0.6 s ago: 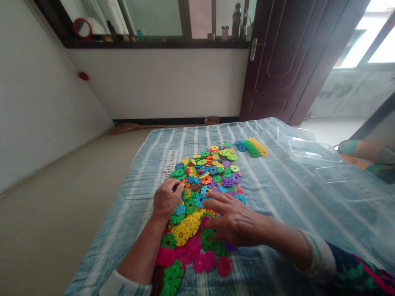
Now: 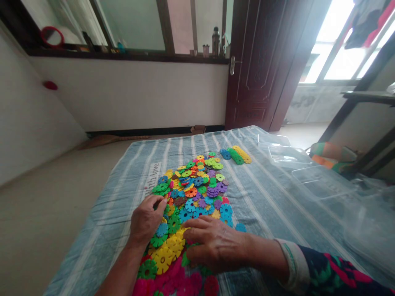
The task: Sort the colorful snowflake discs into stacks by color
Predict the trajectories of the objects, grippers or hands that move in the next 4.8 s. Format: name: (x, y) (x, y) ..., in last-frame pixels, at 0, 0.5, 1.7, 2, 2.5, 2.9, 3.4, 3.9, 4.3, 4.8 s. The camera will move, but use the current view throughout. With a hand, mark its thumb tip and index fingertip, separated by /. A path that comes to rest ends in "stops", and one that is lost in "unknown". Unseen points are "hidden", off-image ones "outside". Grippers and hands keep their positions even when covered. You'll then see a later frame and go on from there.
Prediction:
green snowflake disc: hidden hidden (244, 167) (242, 162) stops
right hand: (192, 265)/(195, 260) (210, 199)/(212, 201) (247, 166)/(244, 167) (246, 161)/(243, 163) (244, 159)/(242, 157) (241, 163)/(241, 162) (240, 162)/(240, 164) (240, 169)/(240, 170) (216, 190)/(219, 193) (208, 200)/(211, 204)

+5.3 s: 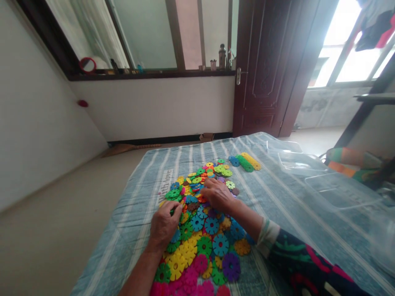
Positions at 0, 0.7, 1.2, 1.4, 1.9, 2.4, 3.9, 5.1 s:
left hand: (181, 204)/(182, 208) (181, 203)/(181, 205) (181, 202)/(181, 204) (181, 202)/(181, 205) (180, 203)/(181, 205) (180, 204)/(181, 205) (180, 203)/(180, 206) (198, 197)/(199, 200)
right hand: (205, 192)/(206, 198) (264, 163)/(260, 165) (263, 165)/(260, 167) (262, 164)/(260, 166) (260, 168)/(259, 164) (258, 168)/(257, 164) (249, 178)/(247, 182) (216, 208)/(216, 206)

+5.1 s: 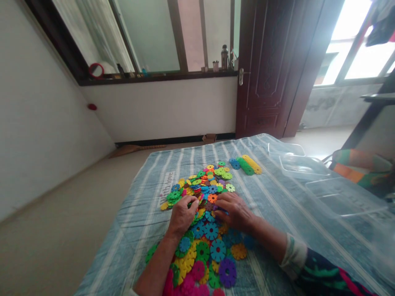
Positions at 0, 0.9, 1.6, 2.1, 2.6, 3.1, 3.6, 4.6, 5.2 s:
yellow snowflake disc: hidden hidden hidden hidden (186, 258) (240, 176) (259, 170) stops
right hand: (215, 212)/(214, 209) (211, 222)/(212, 220) (186, 270)/(191, 254) (187, 269)/(190, 262) (189, 252)/(193, 254) (244, 173)/(242, 177) (264, 168)/(261, 171) (257, 172)/(256, 169) outside/(186, 278)

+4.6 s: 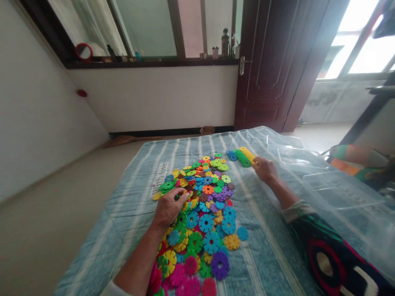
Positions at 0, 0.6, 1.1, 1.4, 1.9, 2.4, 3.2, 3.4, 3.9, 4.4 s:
yellow snowflake disc: (169, 262) (165, 261) (161, 261) (164, 250) (257, 162) (256, 163) (254, 162) (256, 163) stops
right hand: (253, 164)/(252, 162) (163, 290)/(174, 271) (164, 267)/(174, 263) (169, 249)/(176, 249) (262, 160)/(260, 164) (259, 163)/(259, 161) (254, 163)/(256, 160) (256, 165)/(257, 161) (200, 221)/(206, 227) (181, 243)/(187, 235)

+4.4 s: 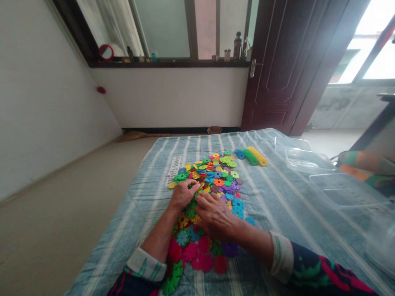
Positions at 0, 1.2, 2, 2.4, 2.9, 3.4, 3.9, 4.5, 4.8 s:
yellow snowflake disc: hidden (197, 211) (263, 160) (264, 162) (263, 161) (265, 161) stops
right hand: (195, 222)/(199, 216) (199, 208)/(203, 214) (265, 156)/(262, 159) (267, 160)/(265, 160) (262, 163)/(264, 160) (265, 164)/(265, 162) (233, 181)/(232, 184) (193, 237)/(196, 223) (192, 226)/(194, 221)

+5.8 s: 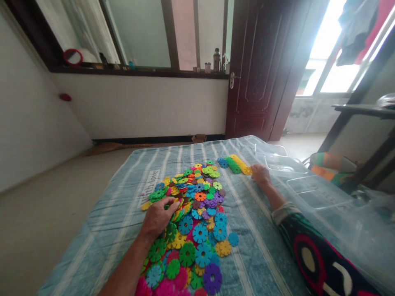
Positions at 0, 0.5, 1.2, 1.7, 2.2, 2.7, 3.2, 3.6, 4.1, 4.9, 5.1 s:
yellow snowflake disc: (179, 240) (179, 240) (179, 240) (179, 240) (181, 248) (215, 185) (250, 173) (249, 172) (248, 170) (248, 177) (248, 177)
right hand: (252, 166)/(250, 173) (247, 173)/(250, 170) (249, 173)/(250, 170) (203, 213)/(202, 214) (177, 252)/(183, 241) (218, 184)/(219, 190) (254, 172)/(252, 176) (250, 174)/(252, 170) (247, 174)/(249, 169) (200, 209)/(199, 210) (181, 238)/(178, 233)

